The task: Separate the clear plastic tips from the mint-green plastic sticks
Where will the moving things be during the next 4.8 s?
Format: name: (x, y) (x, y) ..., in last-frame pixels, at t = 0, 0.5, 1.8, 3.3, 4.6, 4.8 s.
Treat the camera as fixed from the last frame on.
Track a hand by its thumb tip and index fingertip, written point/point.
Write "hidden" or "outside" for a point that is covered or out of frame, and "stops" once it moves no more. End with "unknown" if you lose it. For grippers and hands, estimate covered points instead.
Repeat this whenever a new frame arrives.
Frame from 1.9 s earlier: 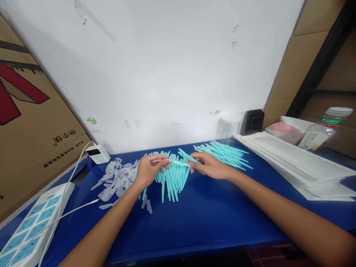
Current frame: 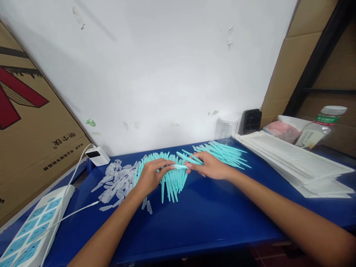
bunch of mint-green plastic sticks: (192, 157) (192, 156) (211, 140) (191, 154) (187, 161) (189, 158)
mint-green plastic stick: hidden hidden hidden (184, 158) (183, 171) (183, 166)
clear plastic tip: hidden hidden (162, 162) (168, 163) (172, 165) (169, 161)
left hand: (174, 168)/(176, 165) (170, 162)/(170, 166) (165, 162)/(162, 166) (170, 165)/(167, 166) (167, 165)/(172, 165) (164, 163)/(168, 163)
right hand: (187, 166)/(190, 173) (188, 164)/(191, 171) (211, 143)/(213, 145) (190, 159)/(196, 172) (186, 171)/(191, 172) (187, 167)/(194, 168)

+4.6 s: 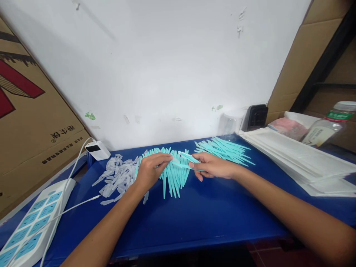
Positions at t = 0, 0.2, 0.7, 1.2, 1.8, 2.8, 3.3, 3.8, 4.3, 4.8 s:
bunch of mint-green plastic sticks: (190, 157) (192, 154) (193, 153) (192, 154) (192, 156) (214, 133) (207, 139) (198, 151) (197, 154) (195, 155)
clear plastic tip: (146, 198) (146, 198) (146, 198) (146, 198) hidden (146, 198) (164, 196) (171, 160) (175, 161) (176, 162)
left hand: (169, 161)/(174, 161) (165, 158)/(169, 158) (165, 157)/(169, 157) (165, 158)/(169, 157) (171, 164)/(177, 162) (147, 198)/(150, 190) (163, 202)/(159, 198) (171, 162)/(170, 163) (173, 162)/(173, 162) (175, 162)/(174, 162)
right hand: (188, 167)/(194, 168) (190, 163)/(197, 164) (192, 162)/(198, 162) (191, 164)/(195, 164) (189, 165)/(194, 165) (220, 140)/(216, 140) (206, 142)/(209, 145) (194, 156)/(201, 161) (193, 160)/(197, 165) (191, 162)/(194, 166)

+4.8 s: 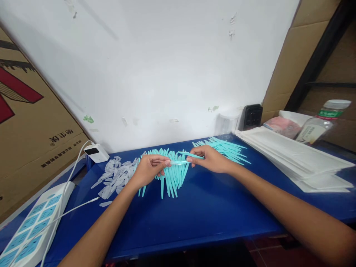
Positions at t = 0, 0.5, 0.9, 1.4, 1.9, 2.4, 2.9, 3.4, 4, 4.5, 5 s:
bunch of mint-green plastic sticks: (192, 155) (190, 157) (206, 141) hidden hidden hidden hidden hidden hidden hidden hidden
mint-green plastic stick: hidden hidden hidden (211, 137) (204, 141) (185, 157) (184, 157) (183, 158) (184, 156) (182, 160) (181, 163)
clear plastic tip: hidden hidden hidden hidden (138, 159) (172, 159) (170, 157) (172, 158) (172, 157) (174, 160) (175, 162)
left hand: (172, 163)/(171, 162) (175, 163)/(175, 164) (145, 156)/(142, 156) (132, 170)/(133, 167) (140, 159)/(139, 161) (169, 159)/(169, 159) (167, 157)/(166, 155) (170, 160)/(169, 158) (169, 160)/(168, 157) (172, 162)/(171, 160) (175, 165)/(173, 162)
right hand: (188, 162)/(191, 166) (185, 161)/(189, 167) (204, 142)/(208, 149) (210, 138)/(216, 145) (201, 144)/(203, 143) (189, 158)/(190, 163) (189, 157)/(188, 161) (189, 158)/(188, 163) (189, 157)/(188, 161) (186, 161)/(187, 165) (184, 165)/(185, 169)

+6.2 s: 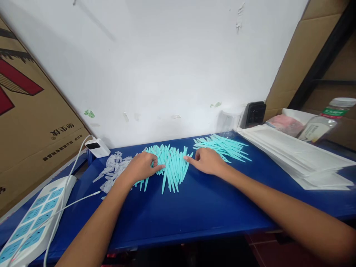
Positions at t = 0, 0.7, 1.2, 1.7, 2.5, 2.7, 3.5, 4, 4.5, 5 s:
bunch of mint-green plastic sticks: hidden (186, 154) (187, 148) (196, 147) (196, 144) (196, 146) (197, 145) (196, 145) (191, 149) (191, 152)
handful of clear plastic tips: hidden hidden hidden hidden hidden hidden (127, 157) (162, 153) (162, 157) (161, 158)
left hand: (165, 166)/(154, 171) (155, 150)/(149, 156) (156, 151)/(151, 156) (149, 153)/(144, 156) (131, 159)/(125, 160) (128, 159)/(122, 155) (129, 153)/(127, 158) (166, 147)/(167, 154) (172, 154)/(172, 160) (171, 154)/(175, 160)
right hand: (185, 157)/(199, 165) (187, 164)/(191, 166) (192, 160)/(193, 157) (195, 150)/(202, 160) (196, 147)/(197, 155) (196, 148)/(197, 155) (196, 147)/(197, 155) (195, 149)/(196, 157) (191, 155)/(192, 162) (190, 158)/(194, 166)

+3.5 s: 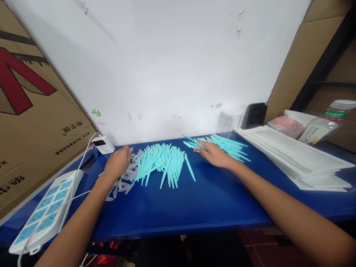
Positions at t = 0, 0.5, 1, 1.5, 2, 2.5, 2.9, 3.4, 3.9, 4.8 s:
bunch of mint-green plastic sticks: (196, 144) (195, 144) (191, 148) (190, 150) (191, 151) (193, 147) (193, 144) (192, 146) (191, 148) (208, 137)
handful of clear plastic tips: (130, 154) (163, 151) (163, 154) (162, 156) (163, 156) hidden hidden hidden hidden (162, 155)
left hand: (133, 150)/(130, 154) (167, 145)/(167, 152) (172, 152)/(173, 157) (171, 152)/(175, 158) (173, 154)/(171, 163) (169, 153)/(172, 153) (169, 153)/(171, 151) (169, 154)/(173, 152) (173, 157)/(176, 155) (171, 149)/(175, 157)
right hand: (195, 146)/(196, 153) (194, 147)/(195, 156) (190, 153)/(192, 160) (189, 156)/(193, 164) (190, 157)/(197, 166) (193, 152)/(199, 160) (196, 152)/(198, 156) (197, 154)/(197, 158) (195, 156)/(196, 160) (207, 139)/(208, 146)

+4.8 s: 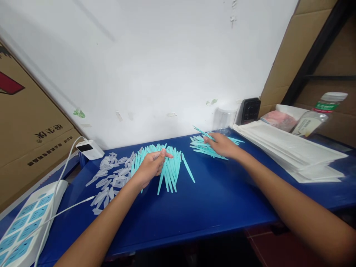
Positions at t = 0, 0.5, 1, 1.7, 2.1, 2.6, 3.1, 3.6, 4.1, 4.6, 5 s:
bunch of mint-green plastic sticks: (206, 135) (213, 130) (193, 142) (187, 149) (188, 151) (190, 150) (197, 148) (194, 152) (192, 154) (200, 140) (206, 140)
handful of clear plastic tips: (157, 157) (159, 160) (162, 162) (164, 163) (169, 166) (169, 167) (169, 167) (169, 166) (170, 164) (170, 162) (165, 165)
mint-green plastic stick: hidden hidden hidden hidden (181, 157) (181, 159) (181, 161) (178, 166) (177, 166) (189, 150) (185, 151)
left hand: (168, 151)/(172, 158) (163, 151)/(170, 158) (164, 148)/(174, 160) (175, 161)/(180, 160) (180, 169)/(182, 158) (180, 170)/(182, 158) (180, 169)/(183, 159) (182, 173)/(187, 162) (183, 172)/(186, 163) (178, 161)/(179, 163) (169, 152)/(174, 158)
right hand: (205, 137)/(206, 144) (209, 132)/(212, 137) (197, 142)/(200, 151) (193, 150)/(196, 155) (192, 155)/(196, 158) (192, 156)/(193, 156) (192, 158)/(189, 158) (188, 159)/(188, 161) (185, 159)/(186, 163) (193, 144)/(195, 149) (196, 149)/(195, 152)

